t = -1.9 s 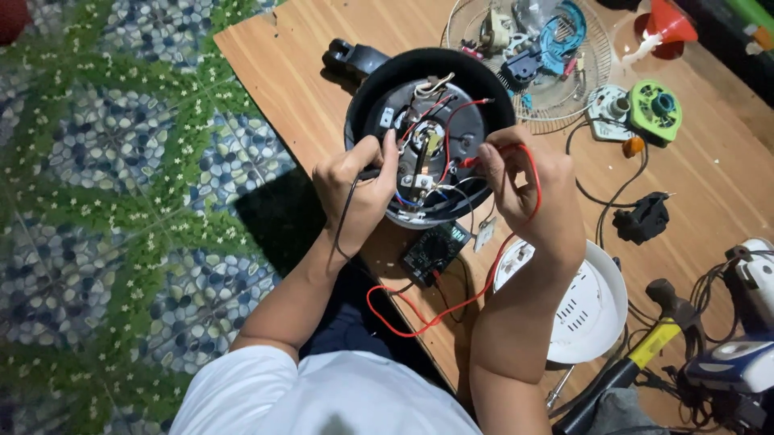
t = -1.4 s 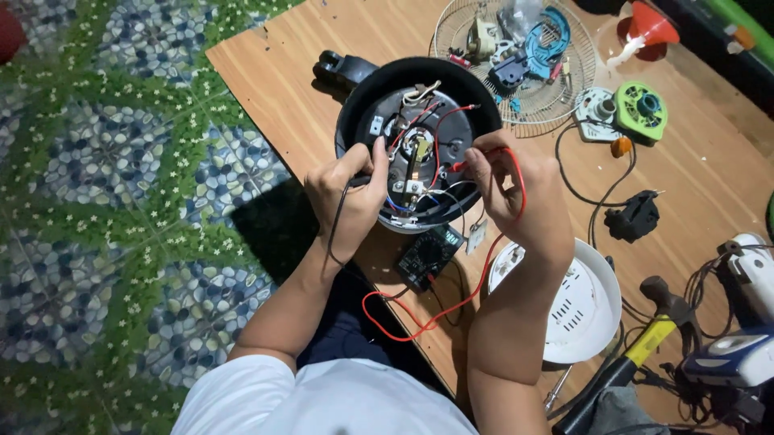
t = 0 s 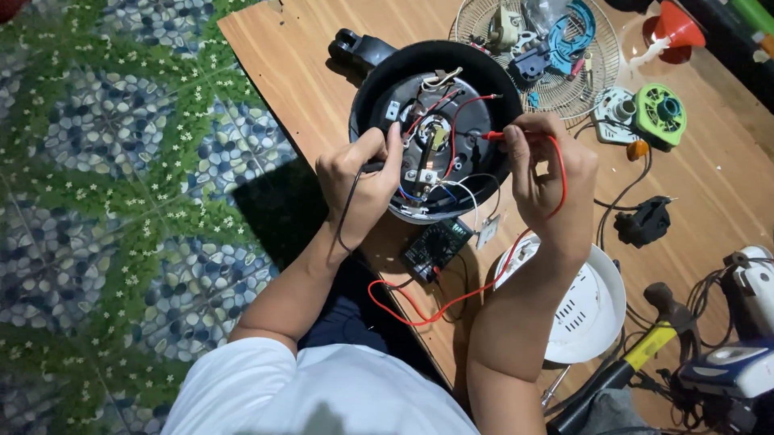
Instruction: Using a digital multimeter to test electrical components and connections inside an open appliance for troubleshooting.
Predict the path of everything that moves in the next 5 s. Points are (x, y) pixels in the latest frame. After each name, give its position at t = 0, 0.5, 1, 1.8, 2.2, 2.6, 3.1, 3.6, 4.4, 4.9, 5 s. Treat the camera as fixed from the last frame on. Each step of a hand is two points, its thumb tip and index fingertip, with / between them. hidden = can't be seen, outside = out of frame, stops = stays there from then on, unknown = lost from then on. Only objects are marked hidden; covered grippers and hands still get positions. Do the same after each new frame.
right hand: (515, 126)/(509, 128) (513, 132)/(507, 129) (515, 130)/(509, 128) (506, 128)/(495, 131) (508, 131)/(495, 133) (509, 132)/(497, 134) (509, 137)/(497, 136) (508, 135)/(496, 136) (509, 134)/(500, 132) stops

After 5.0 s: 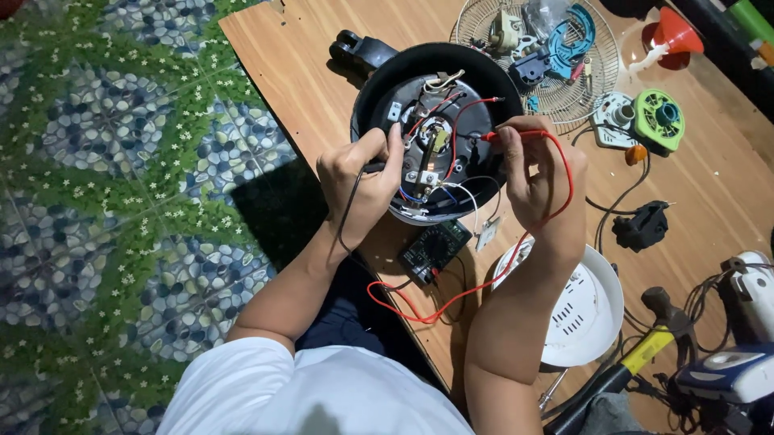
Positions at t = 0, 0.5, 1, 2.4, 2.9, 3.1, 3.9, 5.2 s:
black multimeter probe: (377, 167) (374, 166) (377, 167) (381, 163) (385, 158) (387, 163) (360, 149) (357, 151)
left hand: (395, 124)/(382, 174) (391, 124)/(382, 173) (393, 126)/(382, 175) (398, 121)/(386, 168) (400, 120)/(390, 166) (402, 121)/(393, 168) (382, 100)/(368, 152) (376, 104)/(365, 155)

